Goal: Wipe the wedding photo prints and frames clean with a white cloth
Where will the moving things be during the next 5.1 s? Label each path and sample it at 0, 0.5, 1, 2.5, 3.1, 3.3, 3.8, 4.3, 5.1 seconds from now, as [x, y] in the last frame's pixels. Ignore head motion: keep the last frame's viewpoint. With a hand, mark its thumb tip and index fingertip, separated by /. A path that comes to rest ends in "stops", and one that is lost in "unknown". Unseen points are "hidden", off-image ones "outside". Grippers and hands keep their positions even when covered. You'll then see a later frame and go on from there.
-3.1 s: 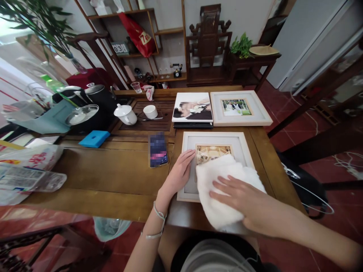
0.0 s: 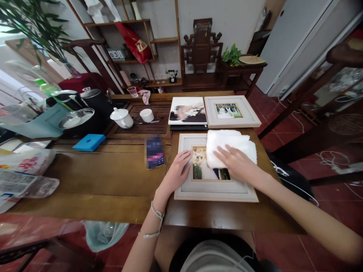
white cloth: [229, 148] [226, 151] [218, 167] [231, 144] [231, 152] [211, 128] [220, 135] [230, 173] [218, 183]
right hand: [234, 164]/[214, 153] [233, 168]/[214, 154] [219, 185]/[198, 170] [224, 155]/[211, 145] [239, 156]/[217, 149] [215, 141]/[198, 132] [215, 145]/[204, 141] [240, 190]/[211, 187] [242, 196]/[210, 189]

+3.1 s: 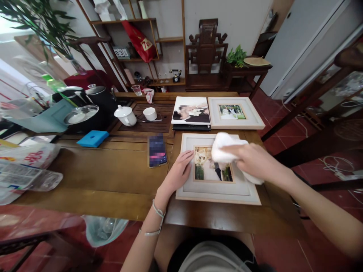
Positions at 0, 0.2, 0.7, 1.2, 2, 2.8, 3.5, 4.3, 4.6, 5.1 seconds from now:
white cloth: [234, 153] [215, 128] [222, 136] [232, 174] [219, 184] [227, 162] [226, 144] [210, 185] [221, 186] [229, 145]
right hand: [242, 158]/[219, 150] [218, 142]/[200, 132] [217, 146]/[206, 141] [242, 192]/[212, 188] [244, 198]/[211, 189] [236, 180]/[213, 167] [232, 160]/[213, 148] [203, 206]/[186, 192] [225, 209]/[196, 199] [234, 159]/[220, 144]

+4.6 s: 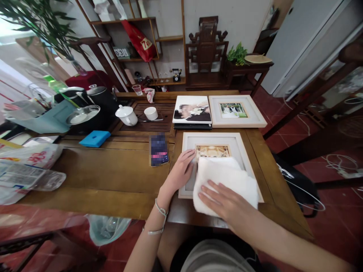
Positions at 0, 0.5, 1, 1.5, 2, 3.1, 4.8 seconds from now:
white cloth: [224, 185] [232, 144] [205, 139] [216, 159] [246, 141] [218, 176] [252, 188]
white-framed wedding photo with golden background: [217, 164] [218, 166] [217, 167] [218, 166] [219, 165] [219, 165] [242, 109]
left hand: [194, 163]/[201, 153] [194, 164]/[201, 154] [195, 164]/[202, 156] [191, 161]/[199, 152] [193, 163]/[200, 154] [191, 161]/[198, 152] [216, 106]/[214, 104]
right hand: [228, 208]/[199, 197] [237, 157]/[223, 143] [210, 150]/[192, 142] [216, 173]/[197, 162] [257, 157]/[236, 144] [247, 196]/[220, 180] [271, 119]/[267, 119]

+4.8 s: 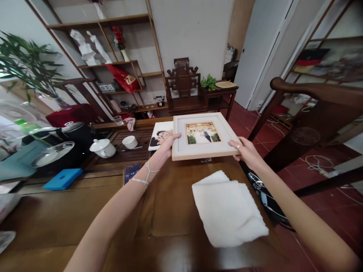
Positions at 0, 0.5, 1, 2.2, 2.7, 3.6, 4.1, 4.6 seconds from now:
white-framed wedding photo with golden background: [203, 134] [206, 126] [206, 129] stops
unframed white close-up wedding print: [163, 135] [163, 135] [163, 135] [163, 135] [163, 135] [167, 136] [166, 133] [139, 142]
left hand: [183, 133]/[183, 131] [190, 128]/[186, 127] [189, 129]/[184, 129] [190, 130]/[187, 128] [191, 130]/[188, 127] [154, 146]/[152, 149] [157, 141]/[150, 141] [105, 154]/[99, 154]
right hand: [230, 140]/[229, 139] [227, 131]/[227, 130] [227, 133]/[228, 132] [225, 136]/[228, 131] [226, 144]/[228, 131] [217, 203]/[208, 183] [234, 216]/[227, 194] [250, 181]/[246, 162]

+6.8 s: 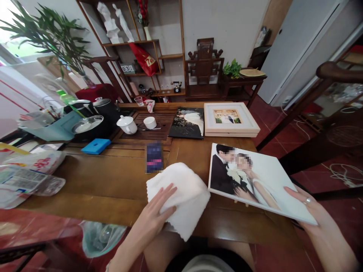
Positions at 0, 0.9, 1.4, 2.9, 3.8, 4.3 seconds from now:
white cloth: [178, 196] [189, 192] [194, 188] [163, 192] [167, 179] [186, 173]
unframed white close-up wedding print: hidden [247, 181] [240, 180] [224, 175] [222, 171] [220, 172]
left hand: [168, 211]/[180, 199] [179, 201]/[188, 193] [185, 203]/[198, 191] [157, 204]/[165, 203] [165, 190]/[173, 189] [184, 180]/[193, 175]

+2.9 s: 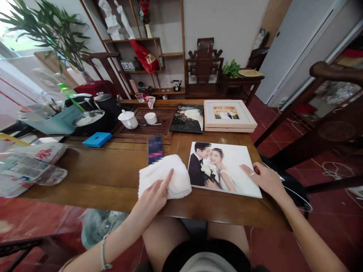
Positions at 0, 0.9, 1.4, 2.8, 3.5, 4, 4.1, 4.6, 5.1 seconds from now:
white cloth: [166, 178] [171, 163] [187, 161] [192, 148] [191, 154] [205, 188] [197, 177] [212, 162] [191, 156]
unframed white close-up wedding print: [222, 167] [221, 164] [219, 164] [212, 164] stops
left hand: [159, 192]/[166, 191] [167, 178]/[175, 178] [185, 171]/[193, 166] [197, 161]/[202, 154] [190, 166]/[197, 160] [203, 200]/[207, 198] [199, 192]/[202, 188] [219, 179]/[219, 176] [199, 166]/[200, 162]
right hand: [243, 167]/[253, 175] [242, 164]/[245, 158] [239, 163]/[242, 152] [228, 160]/[226, 151] [227, 161]/[226, 151] [227, 161]/[226, 151] [227, 160]/[226, 151] [233, 158]/[228, 149] [230, 158]/[226, 149]

